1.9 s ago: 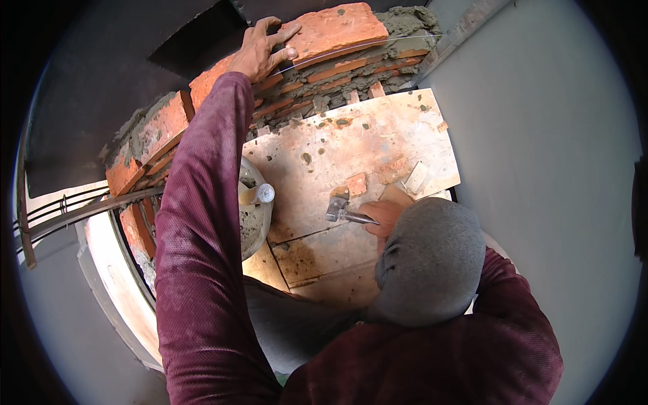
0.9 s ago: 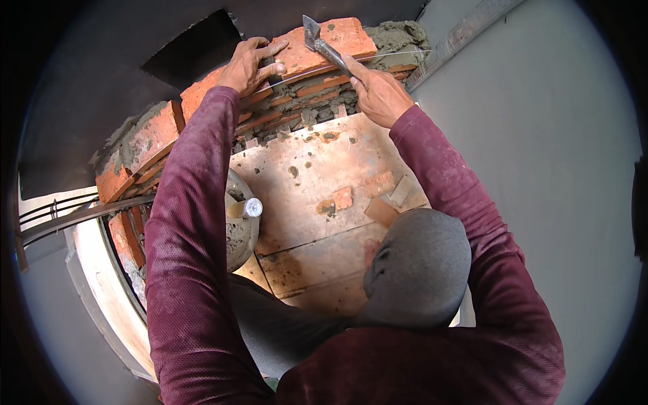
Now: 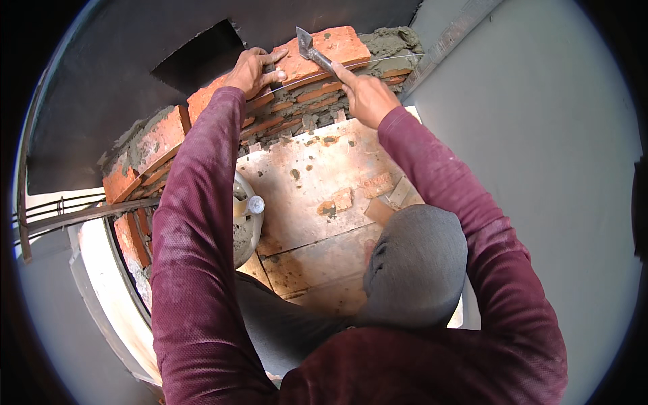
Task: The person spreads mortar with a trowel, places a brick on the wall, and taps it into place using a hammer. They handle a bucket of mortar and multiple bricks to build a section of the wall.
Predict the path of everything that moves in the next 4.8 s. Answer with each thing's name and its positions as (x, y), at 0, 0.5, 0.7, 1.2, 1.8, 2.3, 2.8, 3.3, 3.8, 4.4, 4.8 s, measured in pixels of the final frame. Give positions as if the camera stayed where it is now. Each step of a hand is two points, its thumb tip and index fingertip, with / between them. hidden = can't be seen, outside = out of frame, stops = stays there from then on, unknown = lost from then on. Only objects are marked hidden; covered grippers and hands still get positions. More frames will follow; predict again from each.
metal hatchet-style hammer: (322, 61) (316, 49) (317, 64) (342, 17) (334, 59) (324, 59) (332, 45) (334, 36) (322, 57) (311, 67) (315, 67)
right hand: (349, 88)/(336, 65) (347, 91)/(333, 59) (348, 93)/(332, 63) (359, 52)/(354, 21) (358, 87)/(349, 59) (348, 89)/(341, 61) (355, 87)/(348, 61) (356, 77)/(348, 48) (349, 87)/(341, 62) (343, 98)/(330, 69) (344, 95)/(334, 68)

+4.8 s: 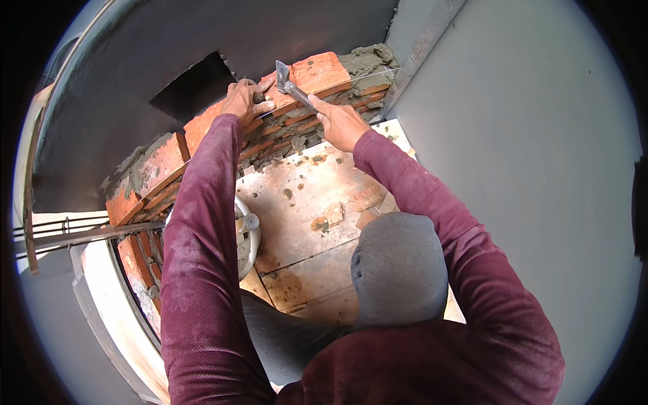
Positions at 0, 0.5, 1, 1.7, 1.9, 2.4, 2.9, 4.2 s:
metal hatchet-style hammer: (297, 93) (337, 78) (349, 94) (346, 176) (352, 178) (372, 187) (392, 196) (392, 196)
wooden-handled trowel: (240, 225) (240, 225) (240, 225) (240, 225) (238, 223) (248, 231) (374, 103) (300, 84)
left hand: (271, 108)/(271, 83) (288, 92)/(309, 71) (289, 90)/(305, 69) (143, 190)/(147, 172) (156, 181)/(160, 166) (184, 166)/(183, 145) (243, 125)/(251, 102) (143, 162)/(143, 143)
right hand: (324, 117)/(313, 93) (361, 101)/(353, 78) (375, 119)/(372, 104) (308, 205)/(314, 195) (260, 246)/(248, 222) (254, 236)/(249, 223) (401, 93)/(393, 89) (346, 73)/(333, 68)

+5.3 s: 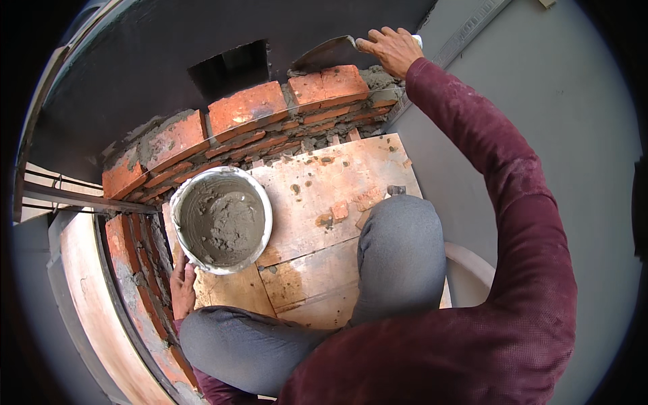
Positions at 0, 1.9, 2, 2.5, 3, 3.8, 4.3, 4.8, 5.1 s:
metal hatchet-style hammer: (396, 192) (396, 192) (396, 192) (396, 192) (396, 192) (392, 212) (405, 191) (411, 182) (411, 182)
wooden-handled trowel: (342, 51) (248, 216) stops
orange brick with a dark end: hidden outside outside outside (351, 389) (325, 223) (315, 204) (313, 199) (320, 189)
left hand: (189, 264)/(185, 251) outside outside outside outside (301, 264)/(297, 257) (297, 212)/(295, 214) (311, 217)/(295, 210) (340, 215)/(315, 195)
right hand: (372, 47)/(365, 46) (265, 91)/(262, 70) (275, 88)/(273, 67) (283, 53)/(281, 46) (405, 168)/(404, 168) (387, 225)/(394, 222) (392, 212)/(395, 212) (385, 216)/(383, 197) (373, 201)/(370, 182)

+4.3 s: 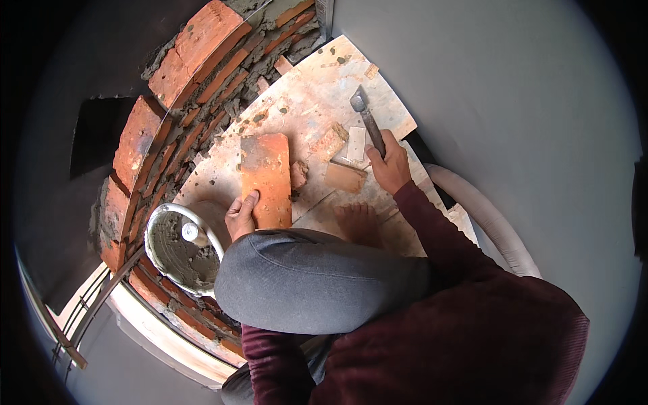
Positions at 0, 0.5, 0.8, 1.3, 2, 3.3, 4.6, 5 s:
orange brick with a dark end: (265, 180) (252, 187) (243, 184) stops
pale mortar-coated brick piece: (329, 143) (329, 143) (325, 136) (284, 78) outside outside outside outside
left hand: (253, 193)/(256, 191) (265, 199)/(251, 190) (292, 189)/(258, 174) (307, 96)/(274, 75) (254, 22)/outside outside outside outside
right hand: (371, 148)/(377, 145) (365, 151)/(354, 129) (342, 138)/(329, 116) (288, 100)/(295, 71) (305, 42)/(285, 52) (317, 181)/(314, 172) (320, 169)/(321, 161) (374, 160)/(384, 154)

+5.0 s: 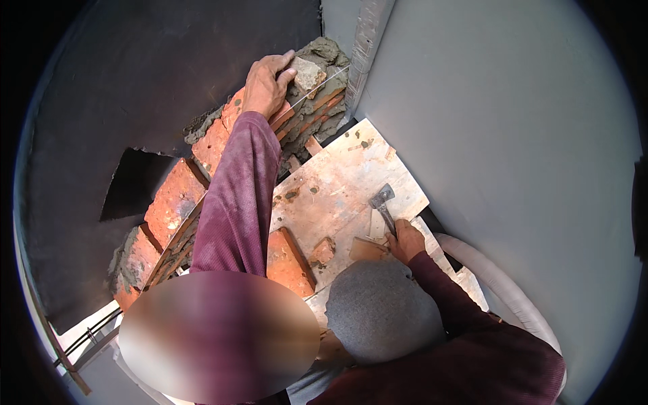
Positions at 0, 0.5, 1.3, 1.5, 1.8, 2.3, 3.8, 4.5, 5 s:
metal hatchet-style hammer: (388, 218) (326, 94) (317, 85) (317, 86) (316, 82) (318, 81) (387, 218) stops
small orange brick chunk: (322, 252) (322, 252) (322, 252) (322, 252) (322, 252) (322, 252) (326, 236) (324, 47) (323, 40)
left hand: (292, 68)/(292, 54) (293, 68)/(292, 58) (294, 67)/(293, 58) (294, 67)/(293, 57) (293, 67)/(293, 58) (291, 68)/(290, 59) (334, 245)/(321, 224) (318, 41)/(314, 35) (318, 35)/(314, 33)
right hand: (388, 235)/(397, 229) (360, 129)/(351, 88) (342, 111)/(337, 81) (340, 108)/(336, 79) (339, 109)/(337, 79) (339, 109)/(335, 77) (387, 231)/(392, 230) stops

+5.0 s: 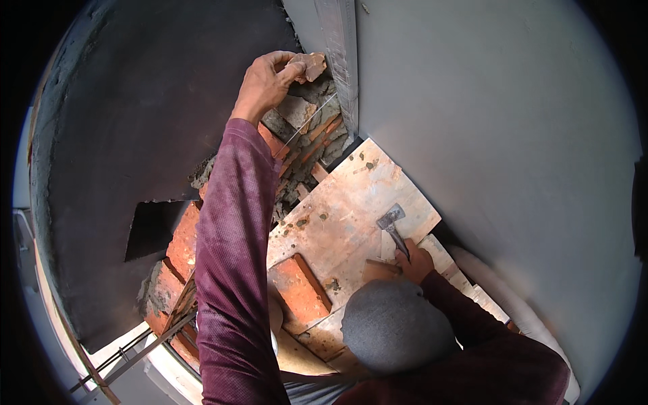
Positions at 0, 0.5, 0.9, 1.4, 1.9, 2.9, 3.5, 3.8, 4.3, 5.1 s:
metal hatchet-style hammer: (398, 239) (398, 239) (347, 184) (310, 154) (319, 98) (326, 106) stops
small orange brick chunk: (310, 67) (315, 76) (316, 76) (315, 80) (324, 79) (327, 83) (326, 83) (327, 85) stops
left hand: (303, 62)/(301, 59) (302, 68)/(300, 60) (297, 74)/(295, 66) (295, 78)/(294, 73) (302, 82)/(299, 76) (308, 86)/(304, 80) stops
right hand: (398, 252)/(405, 251) (399, 254)/(404, 251) (371, 232)/(364, 183) (339, 214)/(329, 161) (328, 163)/(326, 112) (328, 159)/(330, 116) stops

